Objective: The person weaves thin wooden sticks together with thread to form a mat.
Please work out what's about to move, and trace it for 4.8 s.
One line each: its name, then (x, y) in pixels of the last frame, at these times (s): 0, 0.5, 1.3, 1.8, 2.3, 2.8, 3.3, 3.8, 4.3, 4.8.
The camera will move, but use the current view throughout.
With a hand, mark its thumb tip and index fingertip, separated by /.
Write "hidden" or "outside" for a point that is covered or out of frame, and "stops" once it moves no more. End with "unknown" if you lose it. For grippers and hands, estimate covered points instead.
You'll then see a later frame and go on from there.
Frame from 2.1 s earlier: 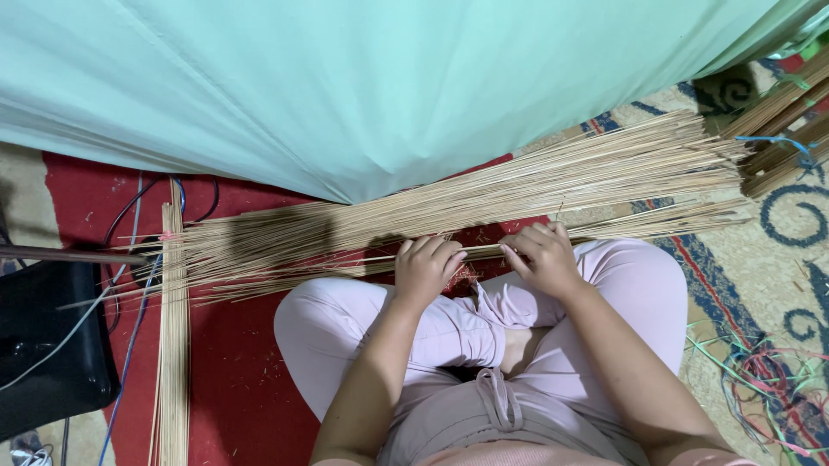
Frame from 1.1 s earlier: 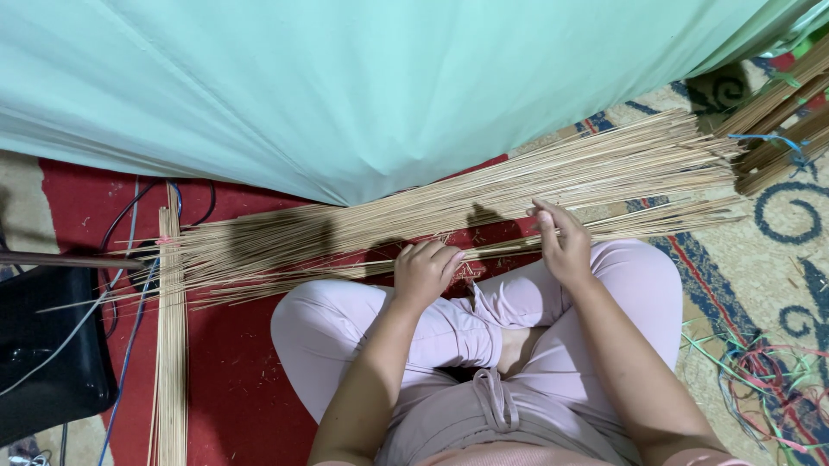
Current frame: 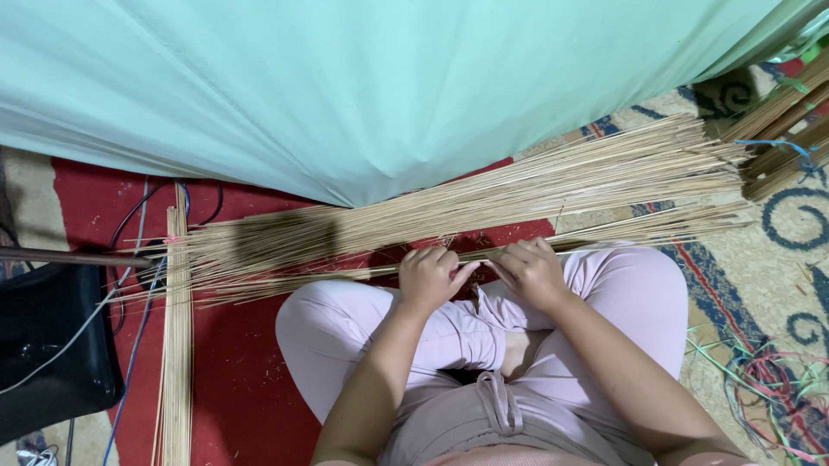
single thin wooden stick: hidden hidden hidden hidden hidden hidden hidden (478, 256) (463, 254) (456, 258)
left hand: (475, 265)/(449, 271) (470, 263)/(453, 273) (471, 264)/(465, 265) (465, 267)/(459, 273) (464, 263)/(453, 267) (453, 262)/(451, 259) (468, 264)/(466, 264) (419, 229)/(422, 226) (366, 194)/(370, 191) (281, 133)/(291, 127)

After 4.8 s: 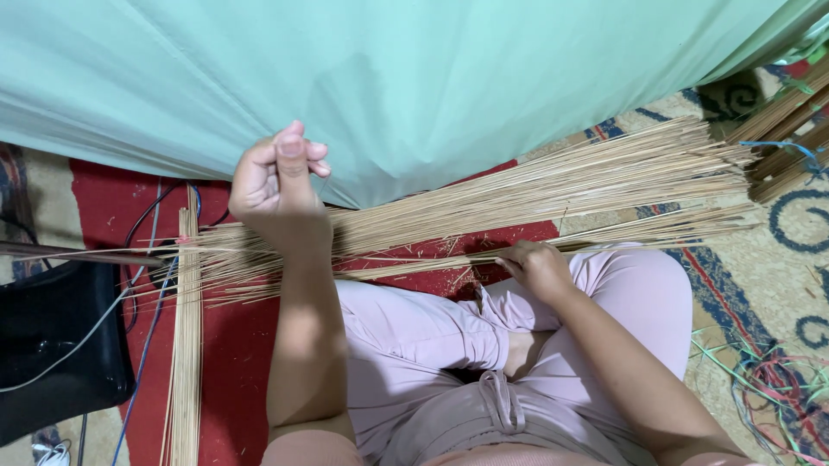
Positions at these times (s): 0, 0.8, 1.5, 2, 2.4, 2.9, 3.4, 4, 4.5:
single thin wooden stick: (460, 259) (485, 240) (602, 227) (600, 224) (556, 234) hidden hidden hidden hidden
left hand: (290, 133)/(299, 128) (437, 219)/(433, 226) (152, 281)/(131, 280) (385, 226)/(383, 230) (481, 205)/(489, 190) (477, 257)/(474, 253) (473, 254)/(470, 252) (480, 259)/(477, 259) (478, 253)/(464, 255)
right hand: (502, 261)/(501, 258) (520, 258)/(517, 240) (612, 229)/(608, 225) (605, 228)/(606, 222) (547, 241)/(549, 236) (528, 249)/(530, 245) (524, 251)/(526, 247) (520, 254)/(523, 251) (517, 254)/(520, 252)

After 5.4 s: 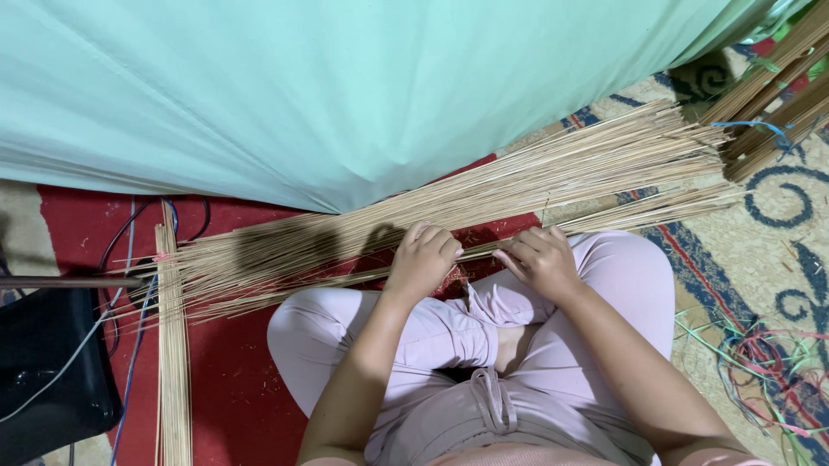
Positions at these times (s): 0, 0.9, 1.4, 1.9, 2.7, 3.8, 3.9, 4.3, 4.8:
left hand: (461, 250)/(452, 249) (460, 251)/(456, 250) (461, 257)/(461, 256) (468, 263)/(463, 258) (464, 251)/(461, 259) (463, 247)/(459, 247) (476, 264)/(469, 252) (464, 257)/(456, 259) (465, 263)/(461, 254)

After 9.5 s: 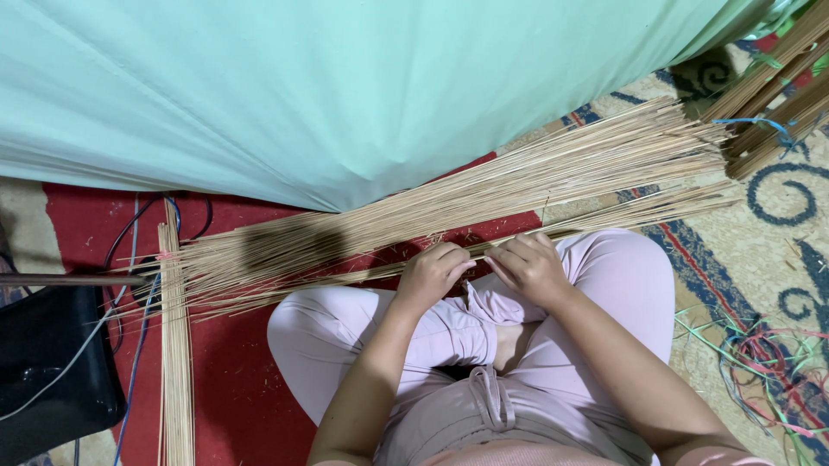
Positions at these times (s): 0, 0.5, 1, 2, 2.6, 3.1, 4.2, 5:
left hand: (472, 262)/(468, 261) (471, 261)/(469, 260) (470, 253)/(470, 253) (469, 254)/(467, 256) (470, 266)/(450, 276) (464, 267)/(448, 276) (470, 266)/(450, 271) (438, 263)/(439, 260)

